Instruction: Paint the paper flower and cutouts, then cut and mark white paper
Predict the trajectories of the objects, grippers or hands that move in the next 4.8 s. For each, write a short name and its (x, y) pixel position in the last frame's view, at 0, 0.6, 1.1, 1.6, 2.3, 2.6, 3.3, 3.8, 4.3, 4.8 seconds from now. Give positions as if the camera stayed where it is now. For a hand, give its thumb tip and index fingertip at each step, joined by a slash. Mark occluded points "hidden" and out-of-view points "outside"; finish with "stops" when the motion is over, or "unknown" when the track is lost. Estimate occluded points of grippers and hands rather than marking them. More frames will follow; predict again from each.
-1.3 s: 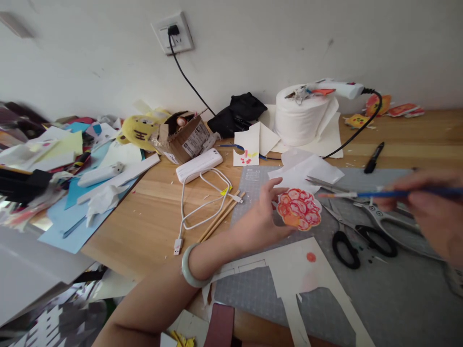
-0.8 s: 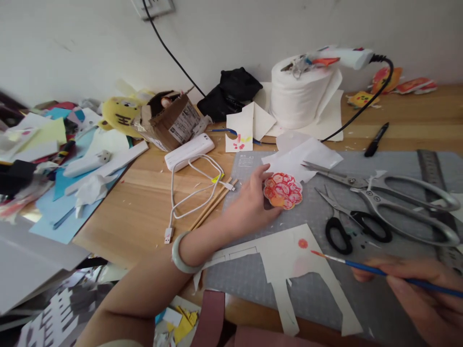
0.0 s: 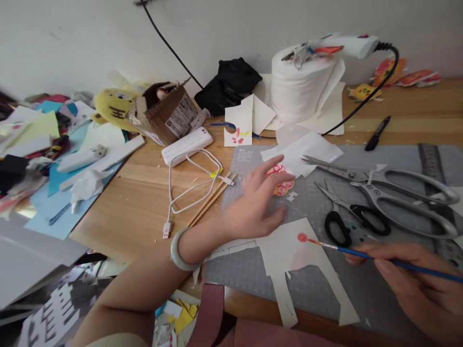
blue paintbrush: (387, 260) (383, 265) (383, 265) (384, 265) (389, 264) (388, 265) (386, 268) (386, 271) (388, 277) (386, 272)
left hand: (282, 206)/(291, 184) (286, 230)/(280, 232) (287, 231)/(278, 233) (288, 232)/(279, 235) (286, 210)/(293, 202) (289, 235)/(290, 238) (287, 233)/(284, 234) (287, 232)/(279, 233) stops
right hand: (375, 261)/(364, 260) (371, 266)/(359, 261) (372, 266)/(358, 260) (371, 267)/(359, 262) (378, 265)/(369, 261) (374, 267)/(364, 262) (371, 267)/(359, 263) (374, 269)/(361, 264) (382, 277)/(368, 273) (376, 271)/(364, 266)

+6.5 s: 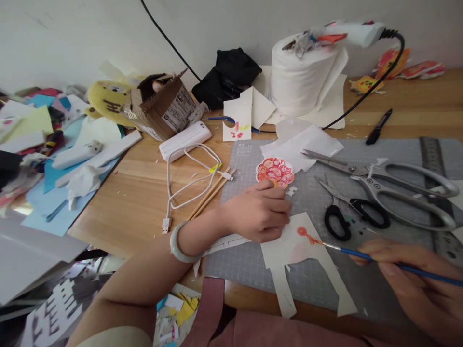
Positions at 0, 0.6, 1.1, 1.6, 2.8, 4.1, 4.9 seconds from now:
right hand: (377, 261)/(366, 259) (371, 260)/(358, 254) (376, 261)/(364, 258) (379, 264)/(368, 263) (382, 263)/(370, 264) (374, 259)/(363, 258) (384, 264)/(373, 265)

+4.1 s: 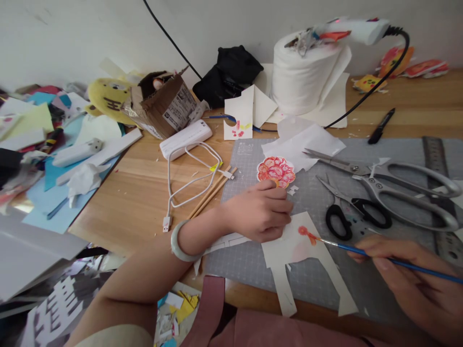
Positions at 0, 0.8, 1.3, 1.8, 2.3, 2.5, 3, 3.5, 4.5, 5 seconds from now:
blue paintbrush: (386, 257) (392, 266) (387, 256) (389, 259) (389, 256) (387, 255) (391, 260) (390, 259) (388, 262) (392, 260)
right hand: (376, 259)/(365, 258) (386, 264)/(375, 265) (377, 260)/(363, 252) (382, 261)/(373, 259) (378, 254)/(367, 254) (383, 257)/(374, 256) (383, 260)/(373, 261) (383, 258)/(374, 260) (378, 264)/(364, 260) (380, 258)/(369, 260)

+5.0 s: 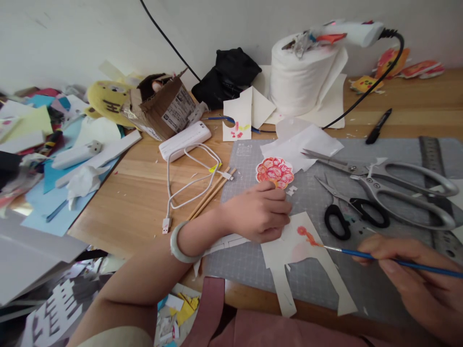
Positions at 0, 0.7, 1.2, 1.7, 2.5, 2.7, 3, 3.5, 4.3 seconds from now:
blue paintbrush: (389, 259) (388, 257) (389, 258) (386, 254) (387, 263) (386, 260) (389, 263) (393, 263) (360, 222)
right hand: (378, 257)/(367, 259) (377, 258)/(367, 258) (378, 257)/(367, 257) (375, 253)/(363, 253) (367, 263)/(354, 256) (371, 259)/(359, 256) (378, 260)/(368, 262) (382, 261)/(372, 264) (363, 224)/(329, 213)

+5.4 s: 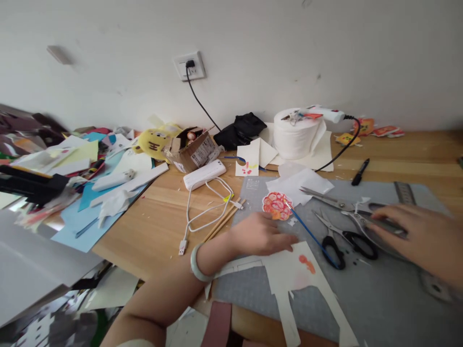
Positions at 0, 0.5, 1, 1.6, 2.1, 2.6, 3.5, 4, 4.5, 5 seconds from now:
white cut paper with orange paint: (293, 271) (297, 271) (294, 268) (290, 258) (314, 272) (375, 235) (322, 201) (342, 220) stops
black-handled scissors: (340, 236) (340, 236) (340, 236) (345, 243) (415, 237) outside hidden hidden (369, 273) (371, 269)
left hand: (293, 252)/(290, 244) (282, 273)/(274, 247) (280, 273)/(270, 253) (264, 249)/(268, 246) (283, 235)/(303, 228) (335, 226)/(334, 223) (325, 229)/(311, 182) (334, 249)/(334, 200) (333, 249)/(332, 201) (337, 255)/(333, 204)
right hand: (368, 225)/(369, 221) (388, 224)/(390, 222) (377, 228)/(378, 222) (335, 250)/(366, 267) (377, 258)/(367, 247) (401, 255)/(440, 261) unknown

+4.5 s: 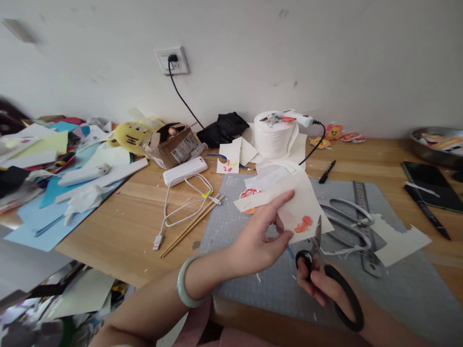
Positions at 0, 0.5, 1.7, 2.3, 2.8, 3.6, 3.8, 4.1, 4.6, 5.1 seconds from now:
white cut paper with orange paint: (298, 207) (298, 208) (295, 211) (294, 214) (294, 218) (290, 217) (310, 206) (329, 200) (321, 204) (307, 210)
black-handled scissors: (318, 254) (318, 250) (317, 250) (315, 249) (312, 253) (312, 256) (326, 246) (337, 246) (321, 249) (314, 249)
left hand: (289, 234)/(290, 192) (293, 239)/(292, 196) (293, 239)/(293, 188) (290, 240)/(299, 191) (287, 244)/(303, 197) (277, 223)/(292, 199) (266, 211)/(271, 201) (312, 263)/(315, 271) (310, 237)/(305, 247) (305, 238)/(297, 255)
right hand: (307, 272)/(303, 284) (311, 261)/(306, 275) (310, 261)/(315, 280) (317, 267)/(320, 283) (319, 275)/(321, 285) (320, 270)/(324, 291) (323, 261)/(324, 278) (320, 258)/(320, 271) (308, 262)/(310, 272) (310, 263)/(307, 274)

